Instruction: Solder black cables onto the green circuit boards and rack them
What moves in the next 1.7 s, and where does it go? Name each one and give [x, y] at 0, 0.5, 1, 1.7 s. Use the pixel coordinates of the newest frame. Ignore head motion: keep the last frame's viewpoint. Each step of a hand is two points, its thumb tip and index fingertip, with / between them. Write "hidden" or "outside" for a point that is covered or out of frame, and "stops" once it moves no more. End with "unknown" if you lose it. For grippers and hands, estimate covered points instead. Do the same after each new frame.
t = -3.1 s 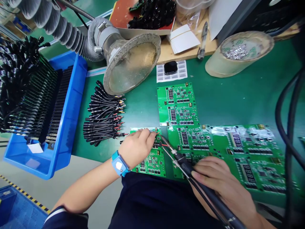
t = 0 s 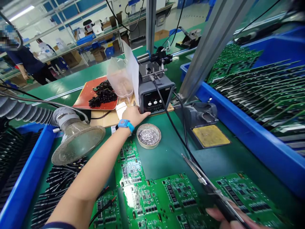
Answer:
soldering iron: hidden [219, 212] [219, 223] outside
left hand: [150, 113]/[140, 115] [142, 113]/[134, 116] [89, 198]/[91, 193] outside/[94, 223]

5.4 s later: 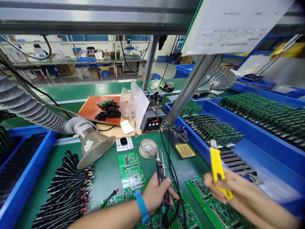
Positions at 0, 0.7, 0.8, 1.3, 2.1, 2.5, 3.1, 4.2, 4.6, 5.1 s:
soldering iron: [162, 181] [157, 175] [157, 176] [158, 179] [159, 180] [160, 182] [160, 182] [160, 183] [160, 181] [158, 180]
yellow utility knife: [218, 170] [176, 151] [177, 151] [172, 149] [172, 148] [176, 142] [172, 148] [171, 149] [171, 149] [176, 148]
left hand: [169, 176]/[166, 180] [165, 172]/[160, 179] [167, 173]/[162, 180] [168, 178]/[164, 182] [167, 180]/[164, 182] [167, 183]/[165, 184] [166, 184]/[164, 184] [167, 184]/[165, 184] [167, 182]/[164, 184] [167, 180]/[161, 180]
right hand: [215, 171]/[209, 180] [176, 154]/[180, 157] [175, 153]/[182, 156] [178, 153]/[166, 147] [182, 149]/[166, 146] [180, 146]/[169, 139] [176, 153]/[166, 145] [176, 154]/[165, 146] [177, 151]/[166, 144] [179, 152]/[171, 143]

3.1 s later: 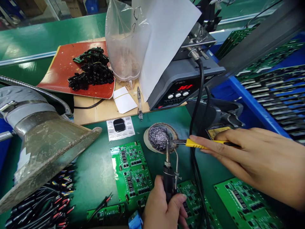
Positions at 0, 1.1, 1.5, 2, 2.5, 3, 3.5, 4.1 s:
soldering iron: [169, 185] [169, 186] [168, 184] [167, 185] [162, 181] stops
yellow utility knife: [204, 144] [203, 145] [202, 145] [215, 146] [200, 150] [195, 147] [195, 146] [195, 144]
left hand: [180, 192]/[175, 188] [181, 193]/[175, 188] [181, 191]/[175, 188] [183, 192]/[171, 182] [170, 179]/[173, 182] [166, 179]/[170, 190] stops
right hand: [212, 152]/[193, 138] [210, 154]/[192, 140] [213, 148]/[193, 136] [220, 152]/[206, 135] [214, 157]/[193, 142] [207, 154]/[190, 141] [206, 151]/[189, 141] [212, 153]/[192, 140]

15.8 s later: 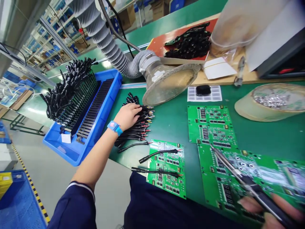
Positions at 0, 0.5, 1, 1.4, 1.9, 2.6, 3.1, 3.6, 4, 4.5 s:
soldering iron: hidden hidden [268, 183] [250, 175] [245, 177] [279, 200] [264, 223] [255, 218] [253, 221] [257, 221]
black cable with yellow lead: hidden [138, 111] [183, 154] [185, 154] [192, 169] [171, 156] [161, 155] stops
left hand: [138, 116]/[142, 111] [138, 112]/[140, 110] [194, 162]/[198, 159] [201, 162]/[196, 156] [194, 168]/[208, 166] [181, 160]/[191, 151] [175, 161]/[179, 159] [174, 159]/[179, 158] [174, 159]/[179, 159] [176, 161]/[180, 158]

